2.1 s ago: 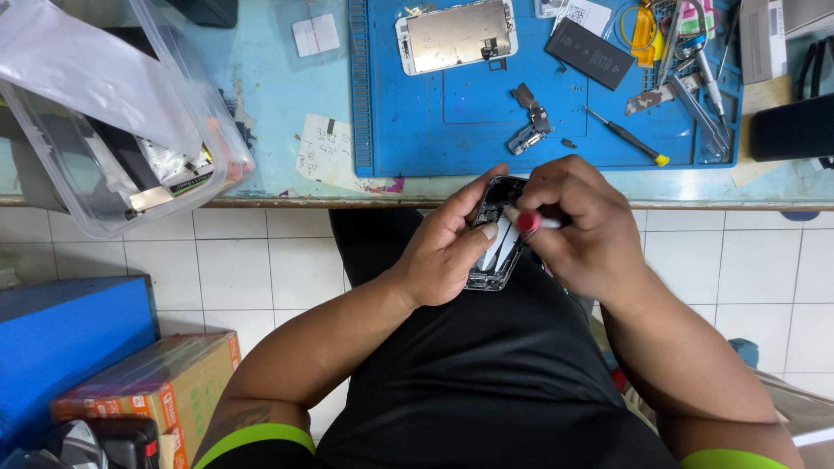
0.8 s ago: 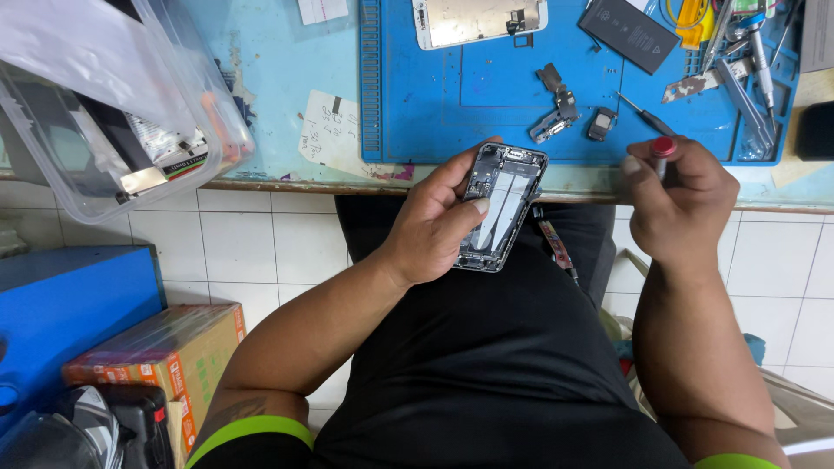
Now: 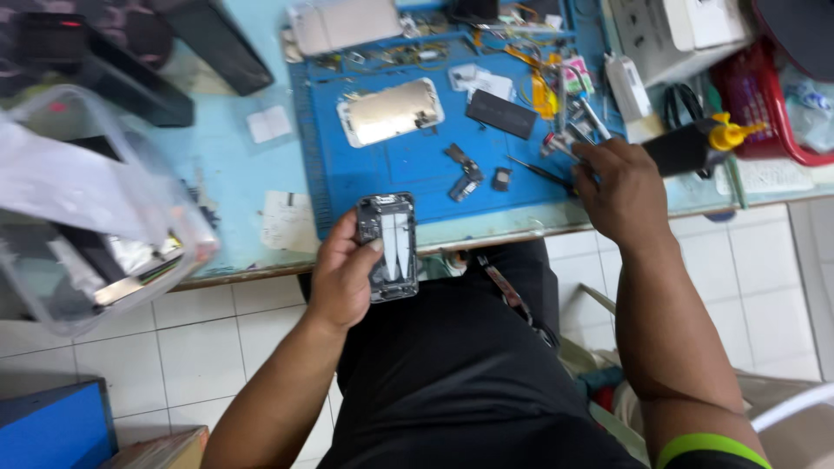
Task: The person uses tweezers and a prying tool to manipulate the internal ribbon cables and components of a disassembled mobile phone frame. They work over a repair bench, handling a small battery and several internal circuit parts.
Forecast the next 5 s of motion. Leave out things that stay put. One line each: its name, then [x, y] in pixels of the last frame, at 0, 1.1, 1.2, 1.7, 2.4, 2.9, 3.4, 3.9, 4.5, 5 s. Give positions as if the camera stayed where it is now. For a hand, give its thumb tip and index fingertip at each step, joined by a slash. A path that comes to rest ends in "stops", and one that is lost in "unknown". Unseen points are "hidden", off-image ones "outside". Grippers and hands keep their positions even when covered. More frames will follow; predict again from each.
opened black phone frame: [390, 248] [419, 263] [426, 273] [448, 282] [447, 285] stops
silver screwdriver with red cap: [568, 147] [529, 154] stops
curved metal tweezers: hidden hidden hidden [500, 248] [487, 235] [484, 228] [483, 229] [482, 228] [484, 223] [493, 243]
left hand: [376, 243]/[379, 204] [403, 251]/[405, 215] [407, 260]/[416, 231] [428, 263]/[444, 245] [430, 267]/[442, 238] [425, 262]/[435, 241] [424, 263]/[436, 238] [427, 265]/[437, 238] [431, 269]/[444, 237] [421, 272]/[436, 243]
right hand: [576, 170]/[575, 149] [609, 162]/[621, 164] [621, 160]/[623, 166] [509, 252]/[528, 242] [504, 242]/[520, 230] [505, 228]/[514, 228] [506, 226]/[514, 232] [506, 224]/[512, 227] [504, 217]/[512, 215] [520, 247]/[531, 234]

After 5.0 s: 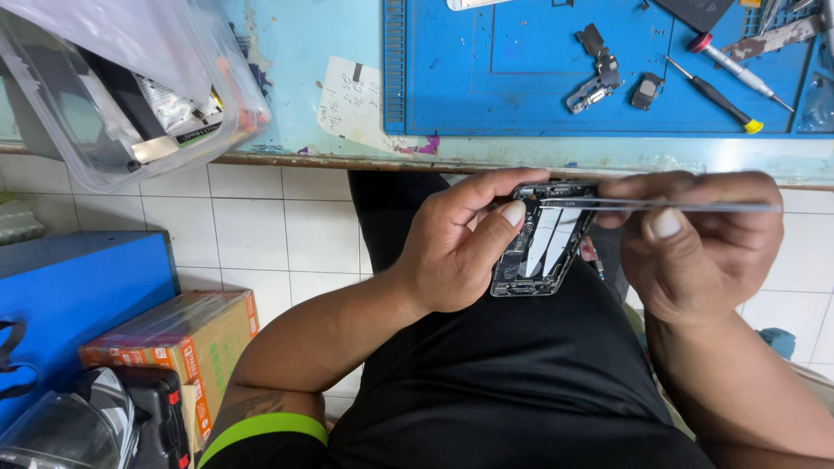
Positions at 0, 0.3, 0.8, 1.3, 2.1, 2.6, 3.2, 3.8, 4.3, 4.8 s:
opened black phone frame: [543, 241] [542, 237] [559, 239] [564, 235] [564, 235] [555, 237] [557, 244] [554, 241] [569, 252] [579, 247]
curved metal tweezers: [655, 206] [652, 221] [661, 266] [661, 272] [661, 235] [658, 194] [653, 192] [664, 194] [750, 218] [728, 236]
left hand: [516, 214]/[543, 179] [515, 213]/[540, 178] [522, 236]/[550, 199] [533, 241]/[554, 208] [533, 235]/[555, 203] [534, 210]/[555, 182] [533, 205]/[553, 180] [529, 203]/[550, 173] [544, 225]/[572, 196] [565, 217]/[593, 196]
right hand: [665, 211]/[685, 195] [648, 227]/[676, 216] [656, 273]/[683, 251] [654, 285]/[675, 262] [667, 246]/[681, 223] [662, 196]/[664, 195] [657, 190]/[662, 196] [682, 194]/[688, 190] [759, 237]/[768, 197] [715, 256]/[745, 224]

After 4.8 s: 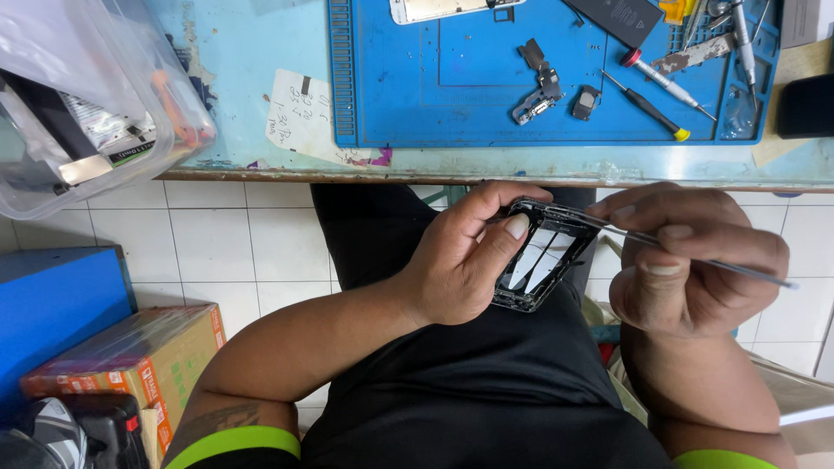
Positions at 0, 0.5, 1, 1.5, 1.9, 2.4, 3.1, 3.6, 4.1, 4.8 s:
curved metal tweezers: [671, 244] [657, 242] [658, 250] [656, 236] [648, 244] [668, 245] [634, 269] [587, 273] [563, 276] [643, 255]
left hand: [523, 226]/[549, 205] [529, 227]/[552, 198] [525, 225]/[550, 193] [524, 226]/[550, 183] [526, 229]/[550, 189] [525, 225]/[552, 196] [534, 211]/[546, 168] [533, 217]/[545, 178] [530, 217]/[540, 196] [528, 214]/[535, 195]
right hand: [660, 263]/[686, 231] [648, 250]/[669, 222] [657, 262]/[686, 230] [666, 242]/[674, 221] [648, 250]/[656, 223] [680, 256]/[695, 230] [616, 274]/[658, 273] [553, 266]/[591, 277] [536, 261]/[557, 268] [600, 246]/[631, 233]

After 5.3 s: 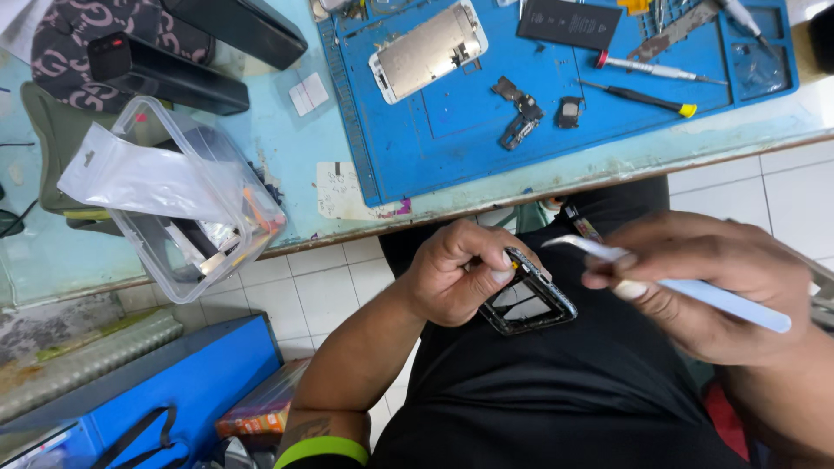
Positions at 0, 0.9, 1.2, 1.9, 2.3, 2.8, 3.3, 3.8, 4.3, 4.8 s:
opened black phone frame: [525, 294] [530, 297] [536, 305] [532, 308] [531, 311] [524, 311] [512, 318] [500, 291] [483, 289] [486, 286]
curved metal tweezers: [671, 280] [664, 257] [649, 257] [642, 266] [638, 262] [620, 261] [606, 247] [608, 238] [547, 259] [546, 255]
left hand: [503, 272]/[497, 263] [543, 302]/[549, 257] [547, 318]/[557, 275] [545, 320]/[551, 276] [543, 321]/[554, 272] [537, 320]/[557, 260] [535, 318]/[553, 252] [496, 278]/[515, 225] [473, 270]/[487, 212] [477, 267]/[486, 209]
right hand: [615, 284]/[621, 260] [631, 265]/[611, 240] [604, 252]/[601, 239] [599, 265]/[594, 246] [597, 261]/[593, 249] [584, 262]/[575, 243] [575, 250]/[566, 239] [594, 235]/[588, 218] [547, 258]/[530, 240] [549, 251]/[527, 237]

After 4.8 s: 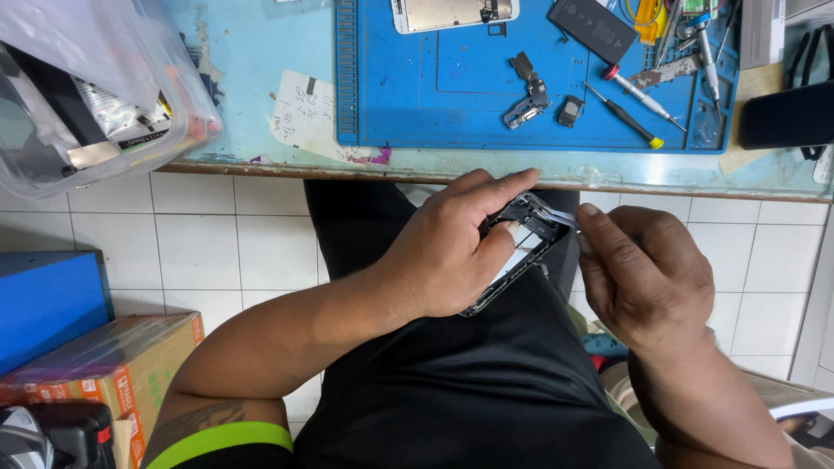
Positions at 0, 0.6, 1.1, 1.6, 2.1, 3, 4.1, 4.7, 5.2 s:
opened black phone frame: [511, 253] [507, 253] [502, 252] [503, 252] [506, 252] [510, 251] [497, 250] stops
left hand: [508, 230]/[532, 172] [505, 225]/[529, 171] [504, 224]/[523, 170] [503, 223]/[526, 170] [508, 225]/[530, 171] [509, 219]/[534, 170] [508, 202]/[524, 176] [509, 196]/[513, 193] [509, 200]/[521, 191]
right hand: [582, 230]/[585, 207] [581, 233]/[582, 211] [572, 233]/[574, 212] [565, 233]/[575, 220] [575, 232]/[577, 214] [575, 232]/[584, 210] [579, 235]/[585, 227] [570, 234]/[580, 227] [574, 228]/[583, 219]

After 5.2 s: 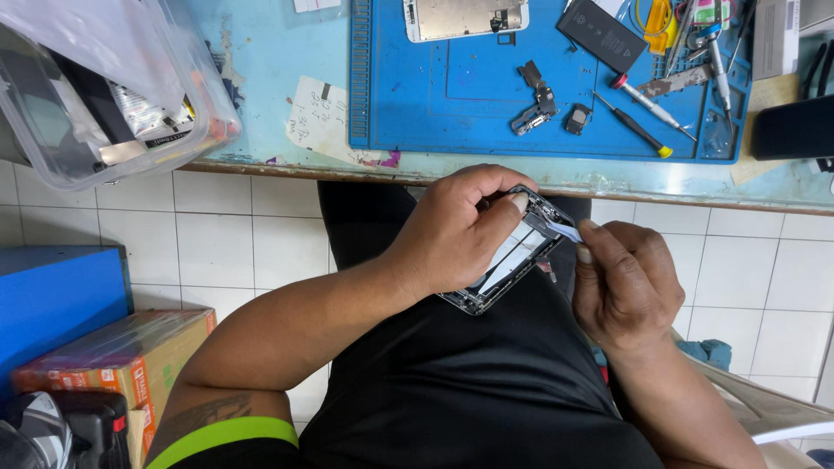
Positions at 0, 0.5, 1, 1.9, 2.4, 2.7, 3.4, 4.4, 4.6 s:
curved metal tweezers: [588, 241] [590, 244] [583, 239] [580, 235] [576, 234] [577, 233] [608, 226] [589, 231] [588, 230]
right hand: [582, 232]/[591, 223] [583, 234]/[591, 225] [576, 234]/[583, 222] [578, 237]/[580, 219] [583, 239]/[578, 218] [582, 234]/[578, 217] [586, 225]/[596, 204] [575, 229]/[582, 206] [574, 228]/[578, 205]

